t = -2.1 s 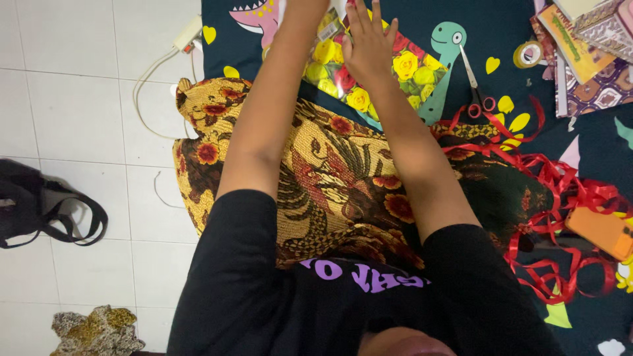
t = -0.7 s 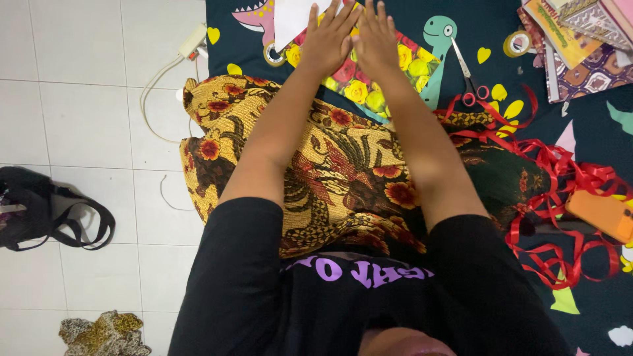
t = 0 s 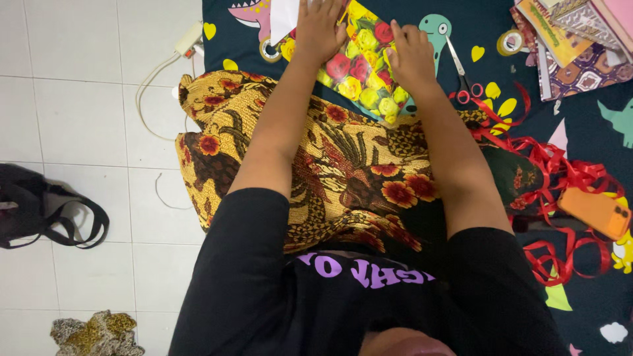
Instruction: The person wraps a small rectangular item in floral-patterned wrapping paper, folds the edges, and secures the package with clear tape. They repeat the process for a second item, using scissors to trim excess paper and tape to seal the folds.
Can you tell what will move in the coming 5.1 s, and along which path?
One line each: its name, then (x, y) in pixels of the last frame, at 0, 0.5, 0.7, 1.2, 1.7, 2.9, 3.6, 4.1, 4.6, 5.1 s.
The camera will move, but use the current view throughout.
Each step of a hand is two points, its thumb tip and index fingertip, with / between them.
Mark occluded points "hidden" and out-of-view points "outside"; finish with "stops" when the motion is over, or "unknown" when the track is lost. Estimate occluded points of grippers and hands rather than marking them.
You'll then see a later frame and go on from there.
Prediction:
rose-patterned wrapped package: (364, 61) (365, 53) (366, 56) (364, 61) (389, 52) (375, 60) (368, 58) (369, 69) stops
right hand: (388, 53)/(394, 24) (345, 47)/(342, 15) (344, 13)/outside (348, 11)/(355, 4) outside (415, 59)/(428, 25) (409, 30)/(412, 41) (412, 17)/(410, 29) (417, 16)/(415, 19) (414, 19)/(413, 9)

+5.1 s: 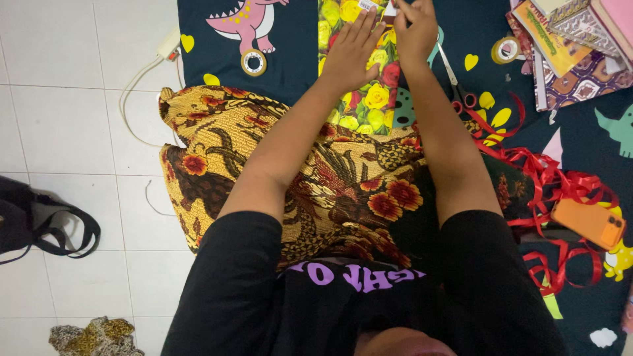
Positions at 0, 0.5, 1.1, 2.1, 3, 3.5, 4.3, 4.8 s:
rose-patterned wrapped package: (359, 63) (358, 65) (357, 62) (356, 74) (354, 74) (362, 68) (362, 85) (370, 78)
left hand: (378, 66)/(381, 22) (376, 58)/(379, 17) (334, 15)/outside (314, 32)/(323, 30) (318, 48)/(319, 21) (385, 26)/(372, 13) (406, 75)/(410, 72) (419, 71)/(418, 64)
right hand: (401, 12)/(401, 1) (400, 9)/(402, 9) (398, 4)/(392, 7) (403, 26)/(402, 27) (389, 30)/(389, 25) (396, 22)/(400, 8) (432, 75)/(428, 65) (425, 62)/(428, 54)

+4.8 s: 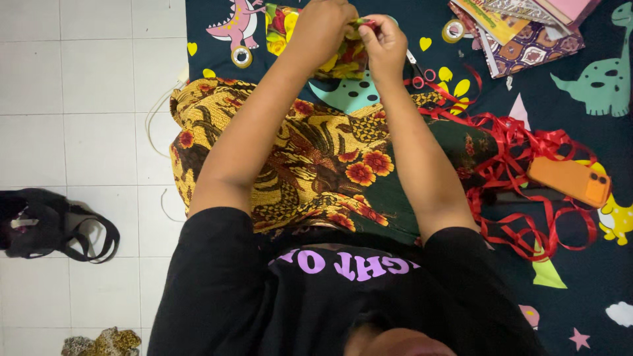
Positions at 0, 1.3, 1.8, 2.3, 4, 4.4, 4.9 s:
rose-patterned wrapped package: (318, 44) (326, 45) (330, 46) (332, 45) (322, 41) (300, 45) (315, 60)
left hand: (352, 28)/(350, 22) (318, 30)/(311, 9) unknown
right hand: (362, 28)/(364, 21) (372, 27)/(379, 23) (368, 27)/(375, 22) (375, 26)/(382, 21) (366, 26)/(369, 22) (343, 36)/(348, 24) (335, 50)/(345, 39)

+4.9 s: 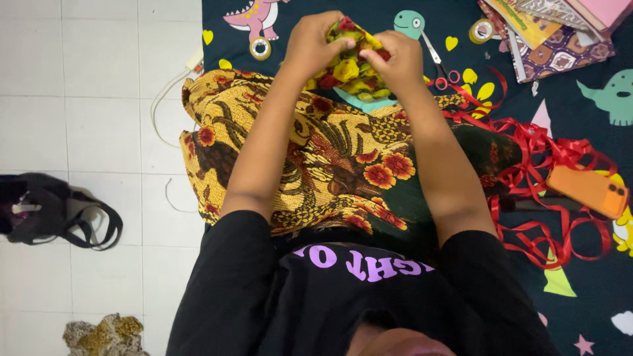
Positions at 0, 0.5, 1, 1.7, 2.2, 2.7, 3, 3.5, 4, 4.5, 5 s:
rose-patterned wrapped package: (348, 61) (356, 36) (239, 10) outside (370, 40) (364, 45) stops
clear tape roll: (260, 47) (260, 47) (289, 49) (419, 35) (443, 18) (401, 42) (409, 24) (400, 40) (396, 37) (397, 73) (398, 67)
left hand: (352, 43)/(342, 30) (338, 17)/(322, 7) outside outside (345, 13)/outside (399, 50)/(398, 19) (411, 35)/(400, 5) (396, 57)/(392, 24) (397, 54)/(390, 24) (390, 89)/(398, 52) (395, 88)/(397, 51)
right hand: (362, 53)/(373, 42) (425, 44)/(443, 25) (293, 57)/(298, 36) (422, 22)/(423, 15) (450, 5)/(459, 0) (405, 30)/(415, 23) (417, 13)/(427, 16) (403, 27)/(415, 23) (404, 21)/(414, 28) (390, 60)/(403, 41) (392, 52)/(407, 28)

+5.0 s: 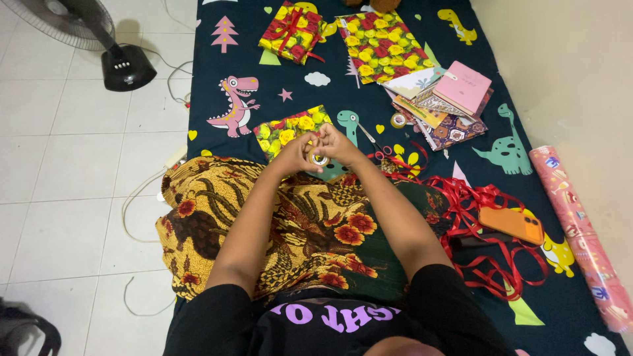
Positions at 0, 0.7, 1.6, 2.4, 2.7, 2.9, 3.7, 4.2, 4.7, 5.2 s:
left hand: (321, 171)/(317, 148) (317, 153)/(313, 138) (311, 142)/(299, 133) (314, 146)/(303, 137) (312, 145)/(302, 136) (313, 147)/(305, 135) (316, 171)/(312, 148) (315, 168)/(311, 149) (315, 165)/(308, 148) (317, 170)/(313, 150)
right hand: (315, 150)/(321, 136) (318, 141)/(320, 137) (316, 132)/(322, 134) (316, 136)/(323, 139) (317, 136)/(325, 140) (315, 136)/(325, 139) (311, 153)/(320, 144) stops

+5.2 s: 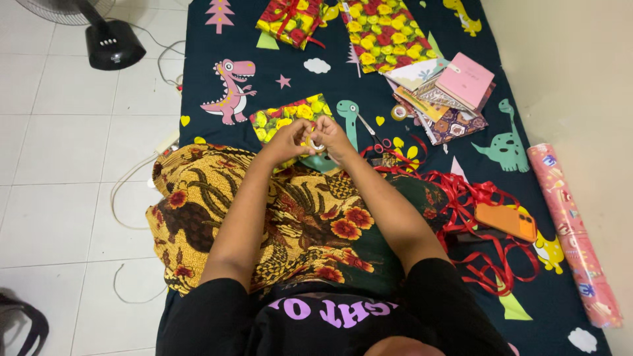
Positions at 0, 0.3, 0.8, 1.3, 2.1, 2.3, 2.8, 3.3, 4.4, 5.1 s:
clear tape roll: (316, 143) (316, 143) (316, 132) (311, 131) (311, 139) (310, 143) (313, 152) (315, 153) (321, 172) (317, 175)
left hand: (315, 155)/(312, 134) (314, 150)/(308, 135) (316, 134)/(318, 120) (317, 140)/(310, 121) (316, 146)/(309, 128) (318, 147)/(312, 131) (321, 156)/(311, 145) (323, 158)/(318, 148) (327, 164)/(330, 157) (325, 161)/(328, 158)
right hand: (312, 133)/(319, 130) (314, 130)/(320, 128) (319, 123)/(324, 121) (317, 128)/(313, 121) (316, 130)/(318, 130) (320, 132)/(319, 132) (324, 136)/(321, 135) (324, 131)/(325, 128) (332, 140)/(336, 127) (334, 141)/(337, 125)

